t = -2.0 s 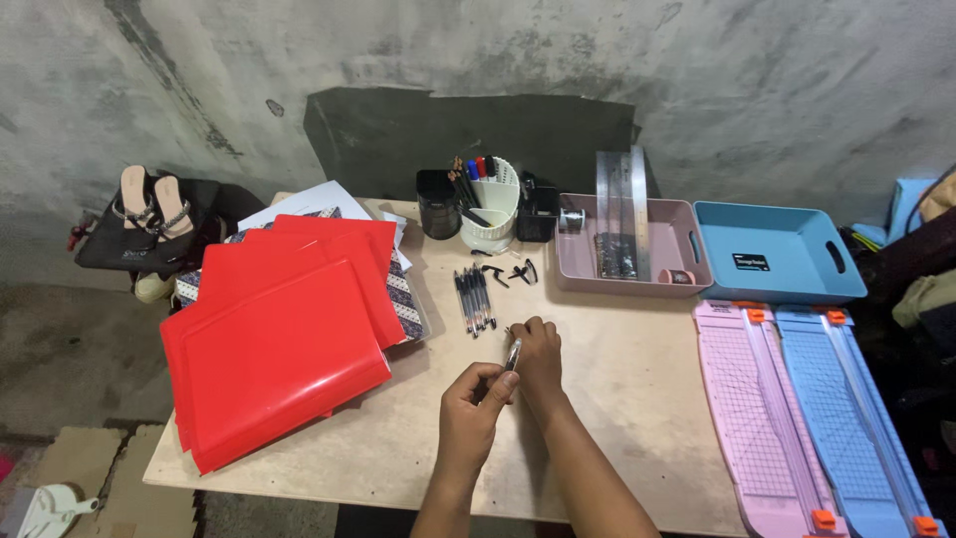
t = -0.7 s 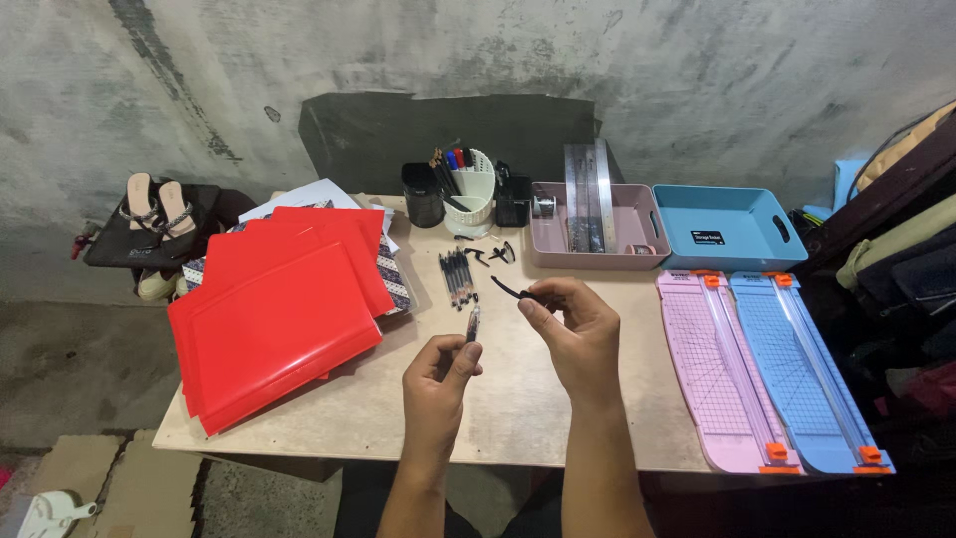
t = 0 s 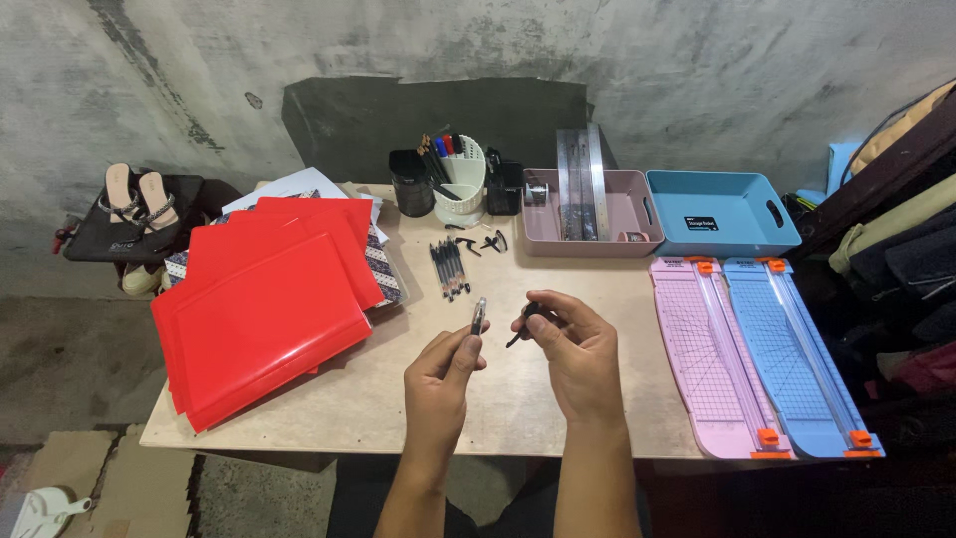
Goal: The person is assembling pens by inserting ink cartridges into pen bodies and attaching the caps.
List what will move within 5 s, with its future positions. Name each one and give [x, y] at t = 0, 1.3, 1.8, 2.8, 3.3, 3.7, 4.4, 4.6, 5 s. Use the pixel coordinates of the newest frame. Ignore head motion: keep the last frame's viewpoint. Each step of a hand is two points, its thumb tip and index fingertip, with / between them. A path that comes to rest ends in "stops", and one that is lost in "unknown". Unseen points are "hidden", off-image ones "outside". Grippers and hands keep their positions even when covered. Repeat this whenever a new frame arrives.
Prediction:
clear pen with black grip: [476, 324] [497, 341] [494, 343] [477, 336] [530, 319] [532, 324] [500, 345] stops
pen cap with black clip: [524, 324] [508, 322] [502, 325] [437, 314] [488, 326] [495, 331] hidden hidden hidden
left hand: [479, 341]/[485, 325] [500, 350]/[501, 328] [494, 351]/[499, 339] [450, 327]/[456, 314] [469, 337]/[470, 324] [479, 341]/[479, 322] [508, 354]/[504, 336] [506, 355]/[502, 341] [507, 356]/[498, 345]
right hand: [531, 323]/[531, 296] [513, 323]/[517, 299] [509, 329]/[511, 309] [493, 360]/[486, 346] [563, 316]/[562, 306] [550, 326]/[551, 312] [498, 357]/[501, 341] stops

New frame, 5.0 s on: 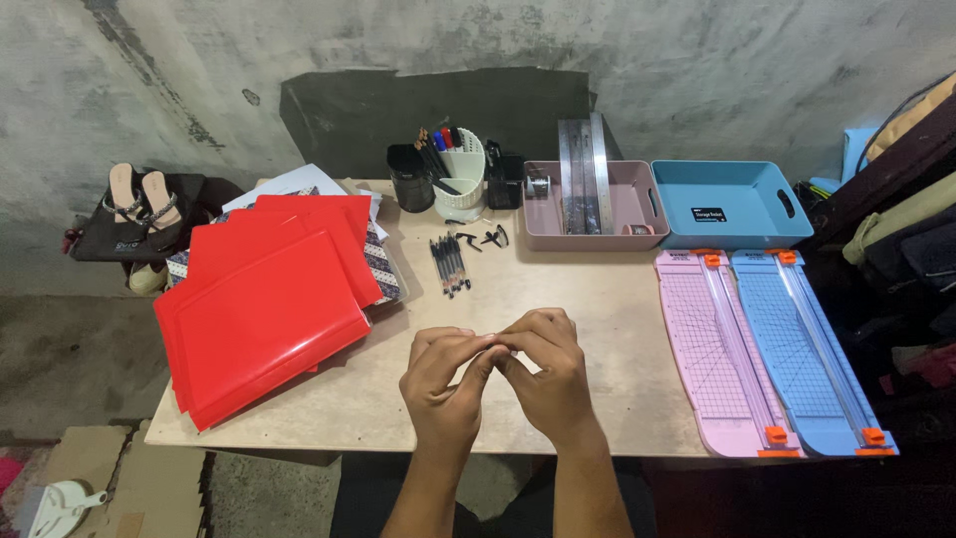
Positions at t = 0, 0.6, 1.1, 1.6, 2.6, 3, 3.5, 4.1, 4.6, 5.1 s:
clear pen with black grip: [496, 344] [494, 351] [486, 352] [483, 352] [497, 339] [509, 303] [540, 315] [536, 344] [541, 351] [509, 376]
pen cap with black clip: hidden hidden hidden hidden [540, 348] [551, 286] [558, 285] [556, 307] [553, 321] [488, 331]
left hand: [504, 351]/[495, 340] [490, 351]/[492, 334] [474, 347]/[482, 332] [473, 348]/[483, 336] [435, 323]/[441, 315] [452, 326]/[456, 316] [517, 355]/[522, 349] [532, 383]/[519, 377] [534, 393]/[523, 394] [497, 343]/[496, 322]
right hand: [490, 351]/[498, 341] [485, 370]/[494, 350] [484, 369]/[491, 355] [487, 369]/[481, 368] [511, 332]/[524, 315] [525, 321]/[523, 301] [521, 328]/[520, 328] [553, 307]/[545, 304] [567, 300]/[551, 303] [495, 359]/[489, 352]

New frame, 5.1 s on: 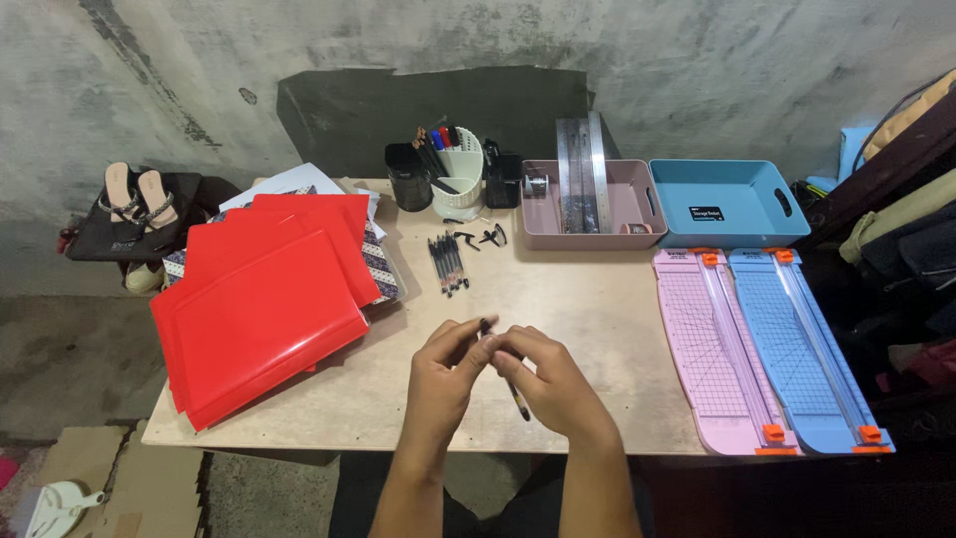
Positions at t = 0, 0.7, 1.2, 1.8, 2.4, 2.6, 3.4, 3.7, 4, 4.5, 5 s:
clear pen with black grip: [508, 375] [486, 338] [508, 318] [519, 176] hidden hidden hidden hidden hidden hidden hidden
pen cap with black clip: [487, 330] [483, 335] [506, 311] [534, 167] hidden hidden hidden hidden hidden hidden hidden
clear pen with black grip: [457, 259] [457, 259] [457, 259] [457, 259] [457, 259] [457, 259] [457, 259] [457, 259] [457, 259] [455, 260] [478, 308]
left hand: [496, 342]/[495, 321] [500, 346]/[491, 327] [504, 339]/[484, 306] [468, 314]/[458, 298] [464, 316]/[458, 305] [445, 322]/[459, 315] [475, 363]/[478, 354] [474, 368]/[476, 360] stops
right hand: [494, 358]/[488, 351] [500, 358]/[503, 326] [508, 325]/[509, 308] [527, 171]/[535, 164] [504, 184]/[508, 175] [516, 206]/[520, 197] [506, 354]/[510, 342] [494, 361]/[495, 355] [481, 330]/[485, 324] [464, 289]/[472, 284] [488, 334]/[500, 334]

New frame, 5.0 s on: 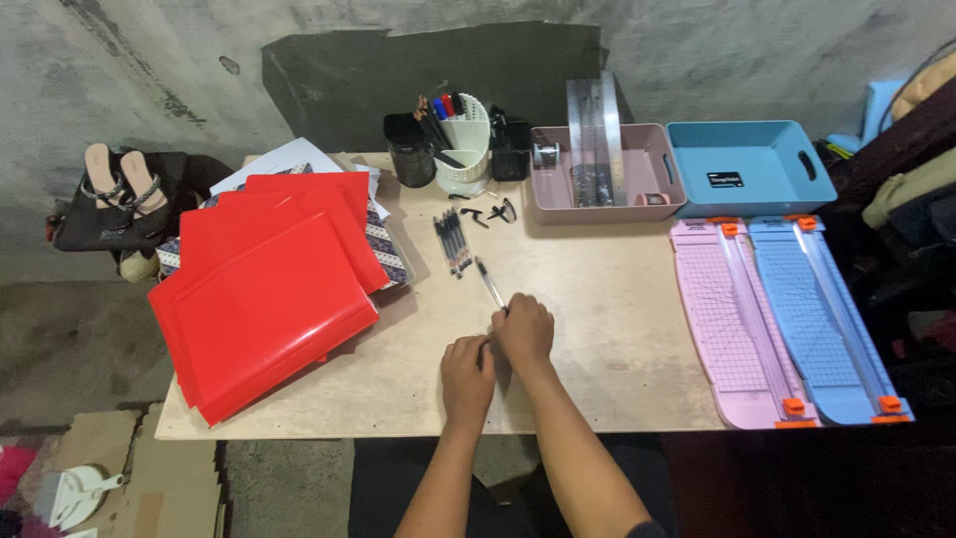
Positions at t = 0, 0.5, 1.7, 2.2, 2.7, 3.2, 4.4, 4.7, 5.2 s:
clear pen with black grip: [491, 287] [508, 310] [519, 306] [511, 300] [508, 301] [506, 303] [533, 315] [534, 317] [539, 321]
left hand: [486, 347]/[485, 339] [483, 330]/[483, 315] [517, 321]/[514, 307] [506, 315]/[514, 305] [502, 317]/[510, 305] [502, 315]/[508, 302] [523, 330]/[520, 319] [522, 332]/[520, 324] [532, 338]/[524, 327]
right hand: [501, 311]/[512, 311] [520, 335]/[517, 339] [514, 349]/[508, 351] [515, 347]/[505, 360] [515, 348]/[502, 351] [507, 357]/[505, 350] [567, 272]/[557, 271] [573, 279]/[560, 275] [584, 277]/[570, 279]

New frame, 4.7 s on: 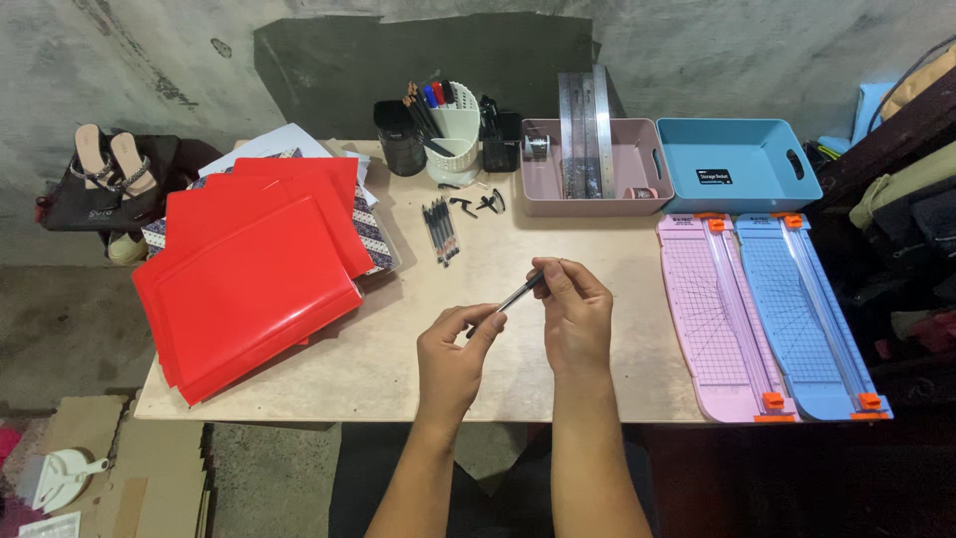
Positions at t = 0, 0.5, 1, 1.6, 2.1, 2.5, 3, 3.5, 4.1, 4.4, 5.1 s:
clear pen with black grip: [509, 300] [514, 303] [488, 307] [535, 288] [544, 301] [536, 321] [480, 317] [468, 302] [459, 301] [446, 302] [465, 311]
left hand: [501, 318]/[499, 310] [510, 323]/[503, 313] [461, 306]/[459, 292] [502, 314]/[505, 303] [515, 333]/[517, 321] [502, 316]/[503, 302] [442, 300]/[452, 298] [429, 293]/[439, 286] [463, 303]/[474, 301] [440, 298]/[454, 295] [467, 305]/[472, 307]
right hand: [553, 267]/[541, 263] [563, 265]/[550, 266] [525, 314]/[531, 300] [509, 303]/[503, 296] [567, 281]/[557, 281] [526, 298]/[514, 303] [493, 331]/[487, 330] [509, 321]/[507, 312] [488, 334]/[495, 328] [489, 346]/[491, 331] [516, 259]/[521, 252]

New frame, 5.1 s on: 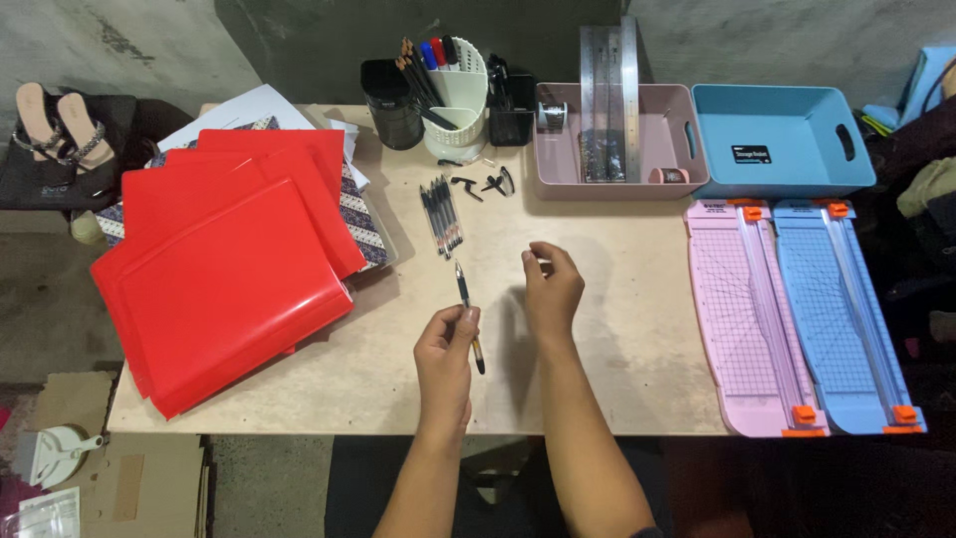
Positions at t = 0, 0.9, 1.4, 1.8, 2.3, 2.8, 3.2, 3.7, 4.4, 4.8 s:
clear pen with black grip: [471, 318] [476, 308] [484, 325] [477, 336] [482, 343] [487, 343] [491, 347] [519, 358] [507, 359] [501, 354]
pen cap with black clip: [506, 179] [511, 197] [498, 260] [535, 282] [543, 302] [563, 313] [558, 309] [596, 301] [527, 334] [517, 334]
left hand: [474, 313]/[479, 313] [480, 300]/[486, 304] [488, 319]/[498, 318] [478, 332]/[495, 320] [484, 338]/[501, 329] [489, 339]/[505, 331] [497, 341]/[511, 335] [526, 368]/[533, 367] [515, 365]/[527, 366] [508, 361]/[518, 362]
right hand: [527, 254]/[533, 245] [509, 208]/[518, 213] [504, 270]/[510, 267] [547, 297]/[544, 265] [545, 315]/[555, 257] [541, 322]/[547, 302] [543, 314]/[541, 289] [589, 306]/[618, 259] [525, 342]/[534, 288] [515, 341]/[523, 291]

